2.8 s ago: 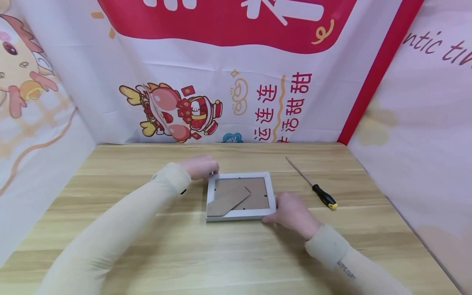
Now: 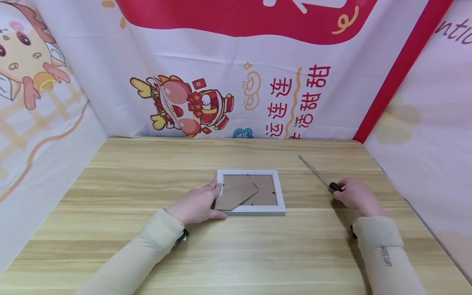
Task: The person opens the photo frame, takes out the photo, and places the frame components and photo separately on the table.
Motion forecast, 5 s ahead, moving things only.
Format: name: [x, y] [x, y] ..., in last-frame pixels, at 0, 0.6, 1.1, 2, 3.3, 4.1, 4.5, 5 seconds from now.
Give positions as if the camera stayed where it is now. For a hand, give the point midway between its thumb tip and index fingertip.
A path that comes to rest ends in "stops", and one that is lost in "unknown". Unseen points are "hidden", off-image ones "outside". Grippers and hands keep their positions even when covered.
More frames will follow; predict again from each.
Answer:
screwdriver with black and yellow handle: [329, 185] [326, 171] [299, 179] [277, 190] [269, 179] [255, 164] [244, 159] [233, 158]
right hand: [331, 191] [324, 177] [300, 187] [279, 194] [272, 182] [259, 169] [251, 161] [236, 153]

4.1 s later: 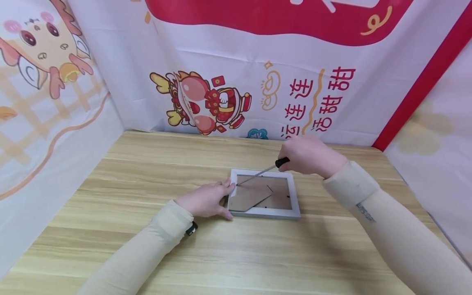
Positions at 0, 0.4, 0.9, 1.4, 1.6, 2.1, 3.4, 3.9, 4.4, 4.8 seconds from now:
screwdriver with black and yellow handle: [274, 166] [263, 161] [253, 159] [245, 159] [246, 159] [267, 159] [282, 173] [264, 163] [249, 160] [244, 158]
right hand: [277, 171] [269, 162] [254, 154] [246, 153] [248, 155] [271, 162] [279, 176] [265, 164] [246, 153] [238, 149]

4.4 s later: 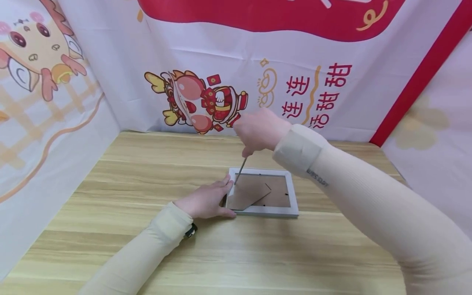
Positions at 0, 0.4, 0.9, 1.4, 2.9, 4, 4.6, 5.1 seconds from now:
screwdriver with black and yellow handle: [246, 159] [241, 157] [236, 156] [238, 155] [238, 156] [293, 170] [288, 185] [284, 188]
right hand: [243, 152] [234, 148] [228, 150] [232, 148] [232, 149] [296, 176] [293, 191] [287, 193]

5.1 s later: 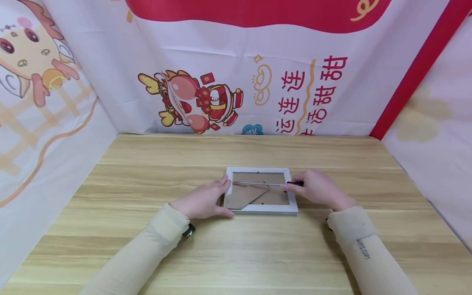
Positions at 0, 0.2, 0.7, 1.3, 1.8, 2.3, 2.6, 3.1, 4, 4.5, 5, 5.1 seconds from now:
screwdriver with black and yellow handle: [282, 185] [281, 185] [280, 185] [282, 183] [281, 185] [280, 184] [285, 180] [281, 184] [292, 174] [314, 168] [352, 171] [356, 175]
right hand: [284, 191] [283, 191] [282, 190] [283, 190] [282, 191] [282, 190] [286, 188] [284, 190] [294, 181] [314, 175] [349, 178] [354, 181]

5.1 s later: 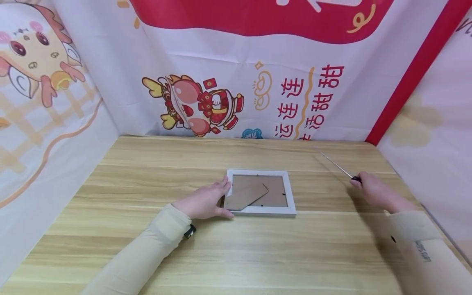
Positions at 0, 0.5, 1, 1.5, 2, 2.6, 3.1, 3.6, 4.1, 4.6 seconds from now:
right hand: [350, 184] [352, 192] [335, 181] [290, 174] [279, 182] [284, 195] [284, 211] [278, 219] [277, 218] [275, 214]

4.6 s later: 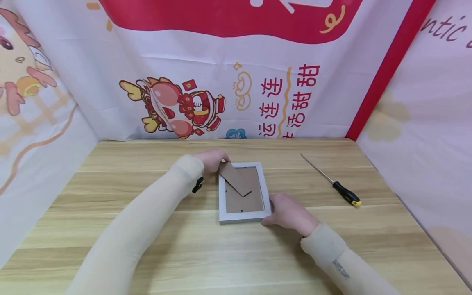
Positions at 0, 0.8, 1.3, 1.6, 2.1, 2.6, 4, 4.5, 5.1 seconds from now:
screwdriver with black and yellow handle: [333, 183] [333, 183] [333, 183] [332, 182] [332, 183] [321, 166] [275, 191] [274, 192] [270, 186]
left hand: [220, 165] [216, 189] [223, 206] [223, 209] [223, 209] [223, 209] [223, 207] [221, 210] [222, 205]
right hand: [259, 212] [317, 173] [329, 177] [333, 185] [334, 189] [323, 172] [278, 193] [277, 195] [274, 188]

